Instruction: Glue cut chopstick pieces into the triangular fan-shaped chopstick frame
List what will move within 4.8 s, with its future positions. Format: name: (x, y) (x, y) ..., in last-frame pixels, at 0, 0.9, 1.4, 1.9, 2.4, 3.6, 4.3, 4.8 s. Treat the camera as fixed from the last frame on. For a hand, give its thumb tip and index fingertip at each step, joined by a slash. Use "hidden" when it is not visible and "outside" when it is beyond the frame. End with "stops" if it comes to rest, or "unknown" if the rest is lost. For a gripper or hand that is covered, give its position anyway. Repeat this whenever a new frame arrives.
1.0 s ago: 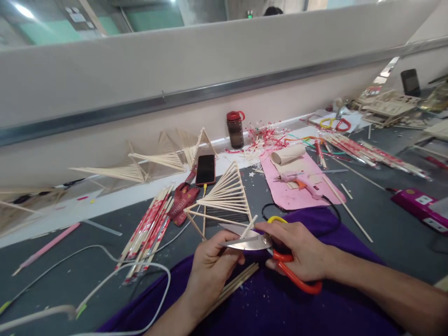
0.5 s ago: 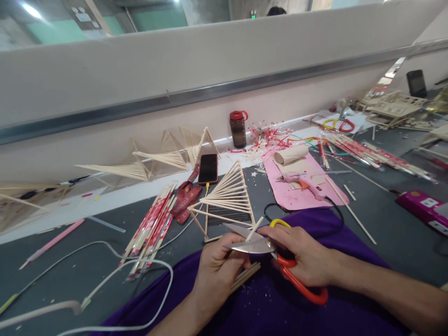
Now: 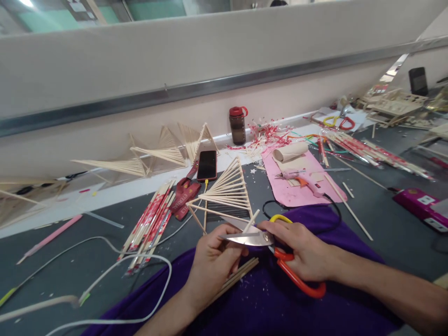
scissors with red and yellow handles: (272, 243) (272, 245) (272, 242) (269, 241) (270, 244) (274, 244) (303, 279) (301, 276)
wooden chopstick: (247, 228) (247, 229) (247, 227) (247, 228) (248, 231) (248, 235) (245, 237) (242, 242)
left hand: (247, 237)/(244, 246) (244, 238)/(247, 247) (244, 238)/(245, 249) (243, 241)/(245, 250) (242, 244)/(246, 254) (247, 247)/(248, 255) (251, 241)/(249, 246) (251, 242)/(253, 251)
right hand: (280, 256)/(258, 231) (275, 259)/(255, 233) (280, 255)/(258, 233) (269, 264)/(255, 226) (272, 261)/(254, 230) (280, 278)/(260, 226) (312, 260)/(288, 245) (261, 241)/(261, 243)

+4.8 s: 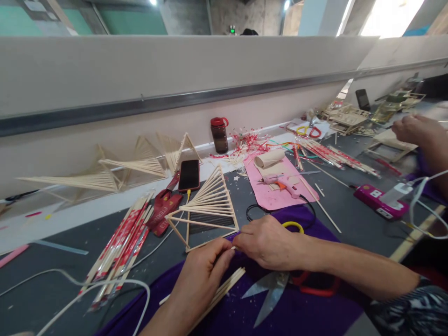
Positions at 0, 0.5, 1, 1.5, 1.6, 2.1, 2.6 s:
wooden chopstick: (227, 252) (235, 256) (215, 244) (237, 263) (237, 254) (200, 238) (190, 233)
left hand: (235, 251)/(237, 259) (238, 260)/(238, 276) (226, 236)/(230, 221) (243, 259)/(241, 232) (238, 257)/(237, 233) (211, 241)/(209, 235) (212, 247)/(210, 241)
right hand: (245, 248)/(246, 250) (244, 260)/(245, 263) (248, 149)/(243, 129) (249, 259)/(245, 260) (258, 240)/(252, 242) (251, 243)/(247, 246) (258, 281)/(255, 272)

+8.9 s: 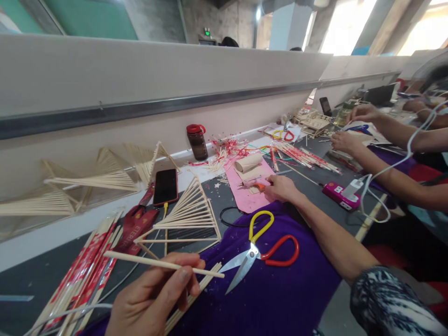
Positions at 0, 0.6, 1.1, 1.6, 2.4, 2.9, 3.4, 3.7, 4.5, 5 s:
wooden chopstick: (165, 264) (175, 268) (154, 258) (137, 253) (133, 253) (137, 252) stops
pink hot glue gun: (258, 185) (260, 115) (239, 128) (224, 194) (234, 211) stops
left hand: (191, 268)/(195, 263) (202, 271)/(204, 267) (172, 258)/(178, 252) (138, 250)/(146, 239) (132, 249)/(135, 239) (139, 252)/(142, 241) (142, 251)/(145, 240) (145, 251)/(146, 239) stops
right hand: (264, 188)/(269, 188) (264, 134)/(263, 136) (250, 137)/(243, 151) (230, 220)/(218, 206) (235, 222)/(235, 228) (235, 222)/(235, 229) (235, 222)/(238, 231) (235, 222)/(242, 231) (236, 222)/(239, 232) (235, 223)/(237, 232)

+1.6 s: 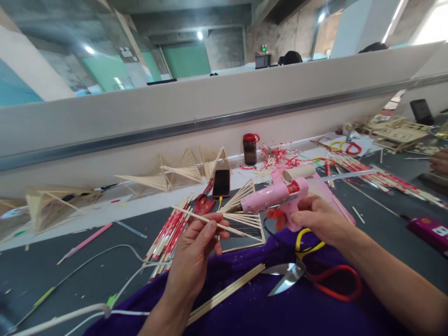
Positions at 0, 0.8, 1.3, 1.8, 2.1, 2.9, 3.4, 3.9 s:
pink hot glue gun: (280, 196) (284, 214) stops
right hand: (290, 219)/(275, 205) (289, 225)/(284, 231) (288, 224)/(285, 232) (288, 224)/(287, 235) (288, 225)/(291, 236) (288, 225)/(288, 236) stops

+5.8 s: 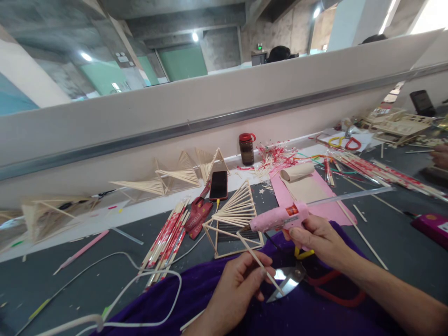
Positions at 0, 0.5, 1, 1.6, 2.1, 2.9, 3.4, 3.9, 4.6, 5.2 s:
wooden chopstick: (260, 263) (259, 262) (260, 263) (259, 262) (258, 261) (254, 258) (253, 260) (246, 251) (238, 245) (237, 219)
pink hot glue gun: (283, 218) (283, 219) (284, 218) (284, 218) (283, 217) (290, 183) (297, 186) (305, 202) stops
left hand: (272, 269)/(273, 267) (270, 267)/(271, 265) (271, 270)/(273, 268) (268, 268)/(270, 265) (267, 267)/(269, 262) (265, 263)/(266, 259) (266, 265)/(266, 259) (257, 256)/(258, 249) (248, 258)/(253, 244) (201, 239)/(200, 226)
right hand: (289, 231)/(290, 243) (289, 233)/(294, 247) (289, 229)/(290, 240) (289, 230)/(288, 238) (288, 227)/(286, 235) (304, 189)/(291, 196) (303, 200)/(299, 196) (303, 206)/(304, 207) (244, 253)/(240, 255) (253, 222)/(253, 230)

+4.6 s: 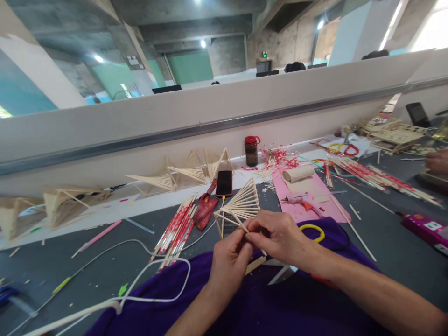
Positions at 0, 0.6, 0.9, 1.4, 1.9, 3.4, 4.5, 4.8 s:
wooden chopstick: (246, 230) (243, 209) (238, 209) (236, 212) stops
left hand: (254, 240)/(258, 230) (213, 224)/(212, 213) (211, 222)/(212, 207) (217, 226)/(216, 211) (217, 225)/(218, 213) (217, 224)/(220, 212) (223, 221)/(221, 210) (221, 223)/(219, 209)
right hand: (251, 236)/(247, 237) (258, 212)/(258, 219) (248, 211)/(250, 218) (245, 212)/(247, 220) (244, 215)/(246, 222) (242, 217)/(245, 224) (244, 216)/(242, 219) (245, 218)/(245, 221)

